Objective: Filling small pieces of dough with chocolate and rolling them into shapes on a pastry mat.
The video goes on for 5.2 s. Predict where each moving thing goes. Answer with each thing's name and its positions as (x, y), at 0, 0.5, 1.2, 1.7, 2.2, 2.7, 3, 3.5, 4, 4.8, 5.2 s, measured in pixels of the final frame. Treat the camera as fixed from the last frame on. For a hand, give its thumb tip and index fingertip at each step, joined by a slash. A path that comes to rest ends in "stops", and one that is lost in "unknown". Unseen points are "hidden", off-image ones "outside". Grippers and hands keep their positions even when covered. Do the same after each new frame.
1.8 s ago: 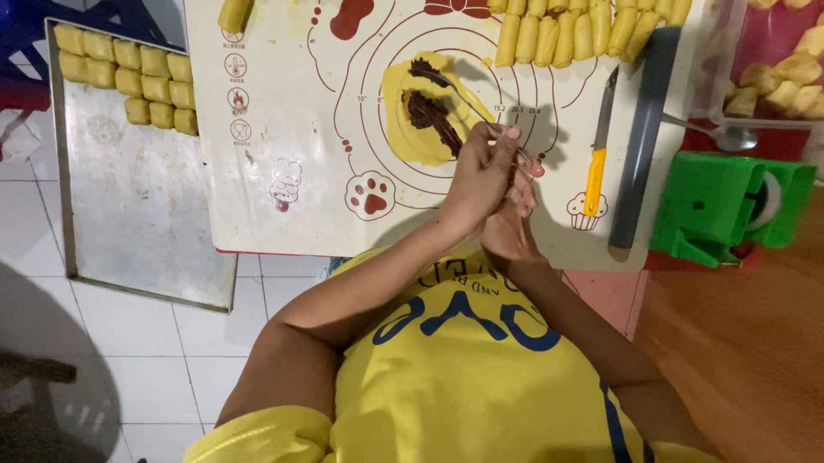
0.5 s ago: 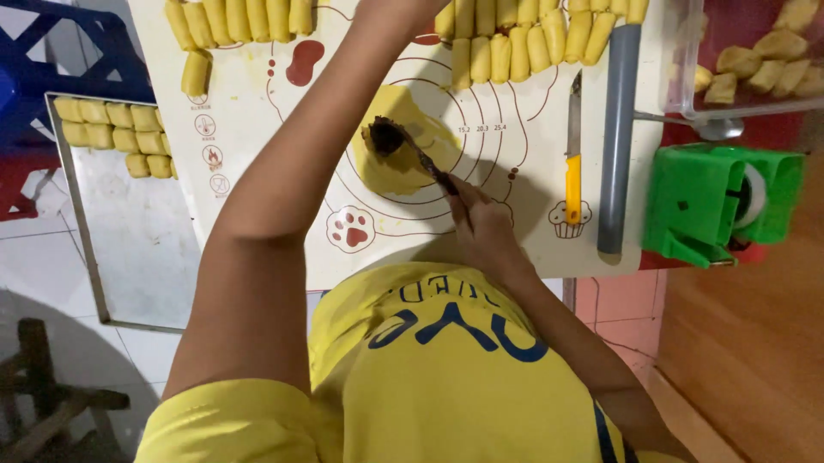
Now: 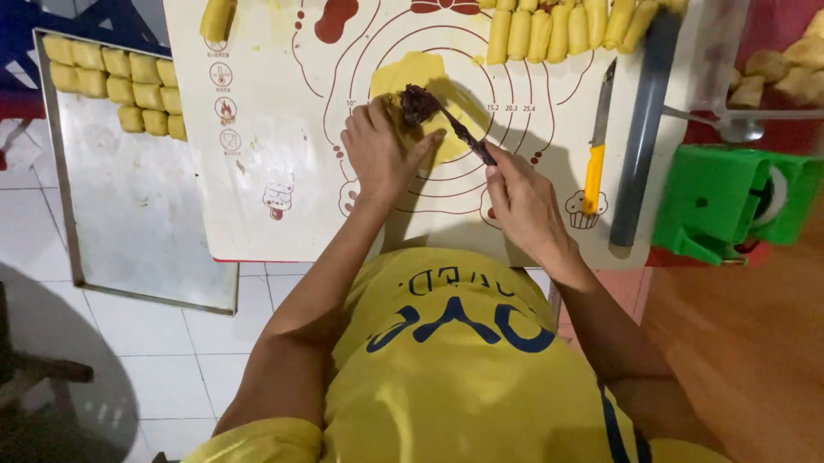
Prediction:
pink spatula coated in chocolate: (469, 139) (463, 135) (466, 134) (475, 120) (466, 139) (455, 157) (448, 158) (455, 151) (462, 152) (467, 148) (474, 146)
left hand: (432, 140)/(381, 104) (425, 121)/(393, 105) (423, 124)/(399, 111) (424, 127)/(398, 109) (427, 128)/(404, 110) (426, 130)/(411, 107) (426, 126)/(405, 104) (426, 129)/(412, 104) (429, 126)/(418, 103) (409, 134)/(418, 99) (392, 133)/(405, 88)
right hand: (492, 169)/(483, 148) (490, 165)/(482, 137) (496, 164)/(488, 135) (508, 160)/(500, 136) (492, 176)/(482, 161) (468, 191)/(451, 179) (461, 192)/(443, 173) (470, 187)/(452, 170) (481, 180)/(456, 172) (489, 176)/(461, 166) (496, 174)/(468, 168)

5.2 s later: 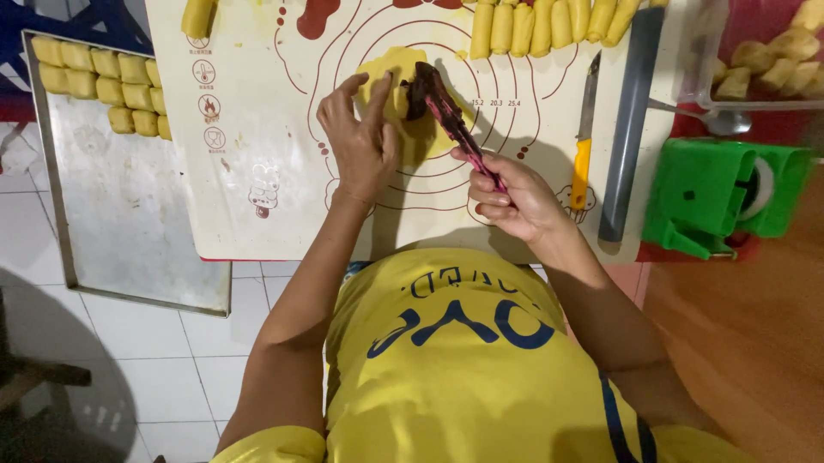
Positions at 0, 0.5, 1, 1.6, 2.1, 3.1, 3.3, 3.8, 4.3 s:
pink spatula coated in chocolate: (460, 132) (458, 126) (563, 21) outside outside outside outside hidden hidden
left hand: (377, 120)/(387, 72) (433, 124)/(386, 81) (415, 97)/(400, 43) outside outside (447, 26)/outside (429, 36)/outside (369, 94)/(360, 34) (341, 120)/(334, 88)
right hand: (482, 161)/(454, 155) (488, 158)/(457, 154) (589, 71)/(566, 77) outside outside outside outside outside outside

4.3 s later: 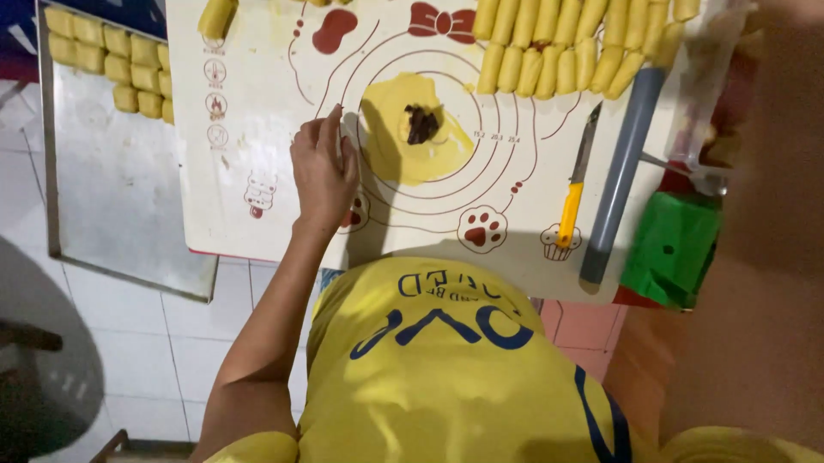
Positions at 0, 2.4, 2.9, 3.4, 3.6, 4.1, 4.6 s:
banana piece: hidden (610, 145) (455, 122) (436, 119) (427, 123) (413, 126) (412, 126)
left hand: (343, 141)/(341, 111) (397, 134)/(396, 120) (397, 131)/(396, 121) (398, 128)/(398, 120) (395, 128)/(398, 121) stops
right hand: outside (610, 157)/(634, 137) (452, 132)/(462, 125) (437, 126)/(438, 120) (432, 123)/(436, 111) (418, 125)/(421, 117) (415, 133)/(418, 125)

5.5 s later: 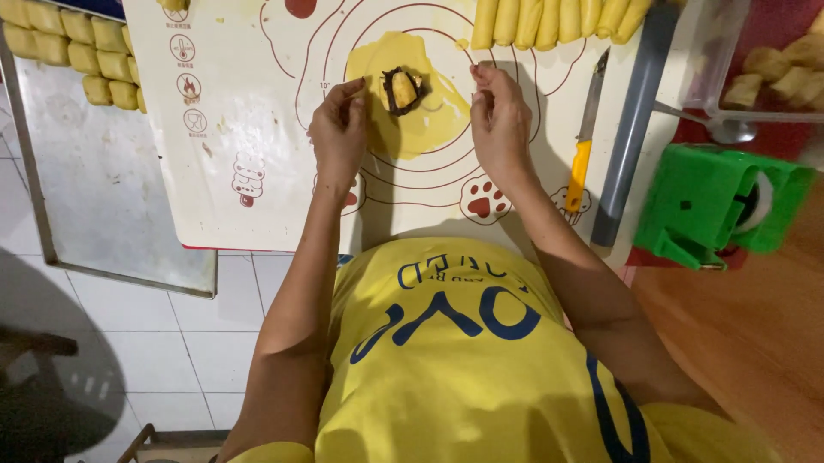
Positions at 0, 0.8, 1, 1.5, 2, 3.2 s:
yellow-handled knife: (585, 138) (585, 138) (585, 138) (585, 138) (585, 138) (477, 157)
left hand: (355, 99)/(364, 85) (368, 99)/(374, 80) (370, 95)/(375, 77) (351, 73)/(352, 52) (423, 40)/(425, 27) (413, 53)/(429, 41)
right hand: (482, 95)/(477, 73) (450, 97)/(445, 77) (445, 98)/(440, 79) (478, 105)/(481, 82) (463, 116)/(477, 99) (477, 186)/(483, 162)

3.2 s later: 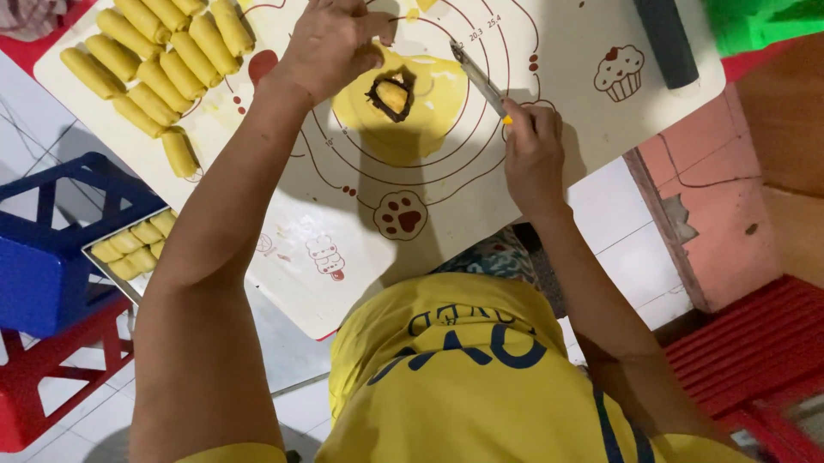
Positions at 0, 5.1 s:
yellow-handled knife: (496, 100) (555, 80)
gray rolling pin: (662, 28) (354, 134)
right hand: (515, 126)/(506, 100) (386, 195)/(360, 178)

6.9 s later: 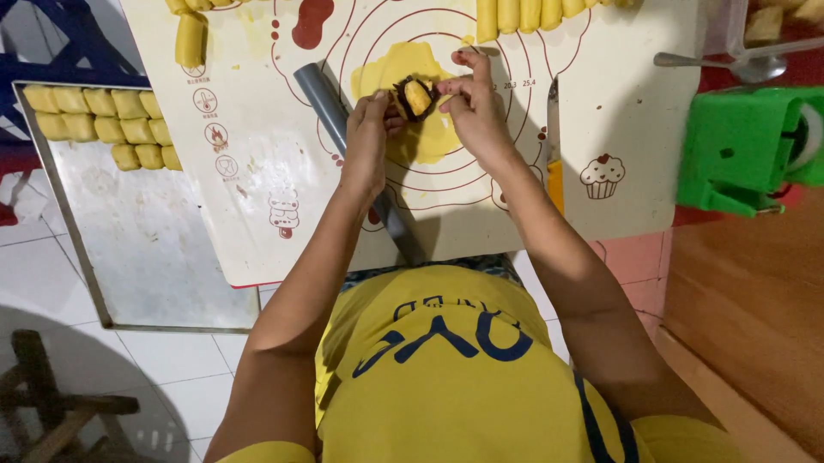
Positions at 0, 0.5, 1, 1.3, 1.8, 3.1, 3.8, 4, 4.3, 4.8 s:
yellow-handled knife: (554, 156) (554, 156) (554, 156) (557, 156) (510, 160) (490, 139) (489, 123) (490, 127) (530, 123) (542, 121)
left hand: (382, 92)/(389, 105) (384, 97)/(393, 109) (372, 103)/(377, 100) (342, 90)/(353, 77) (356, 99)/(366, 89) (433, 60)/(442, 54) (431, 65)/(432, 53) (431, 72)/(433, 53) (432, 67)/(430, 58) (426, 62)/(434, 64)
right hand: (453, 99)/(444, 75) (447, 116)/(448, 80) (530, 122)/(535, 88) (550, 167)/(569, 150) (513, 177)/(519, 155) (503, 151)/(507, 130) (499, 138)/(499, 114) (503, 140)/(503, 117) (529, 138)/(544, 112) (462, 121)/(474, 101)

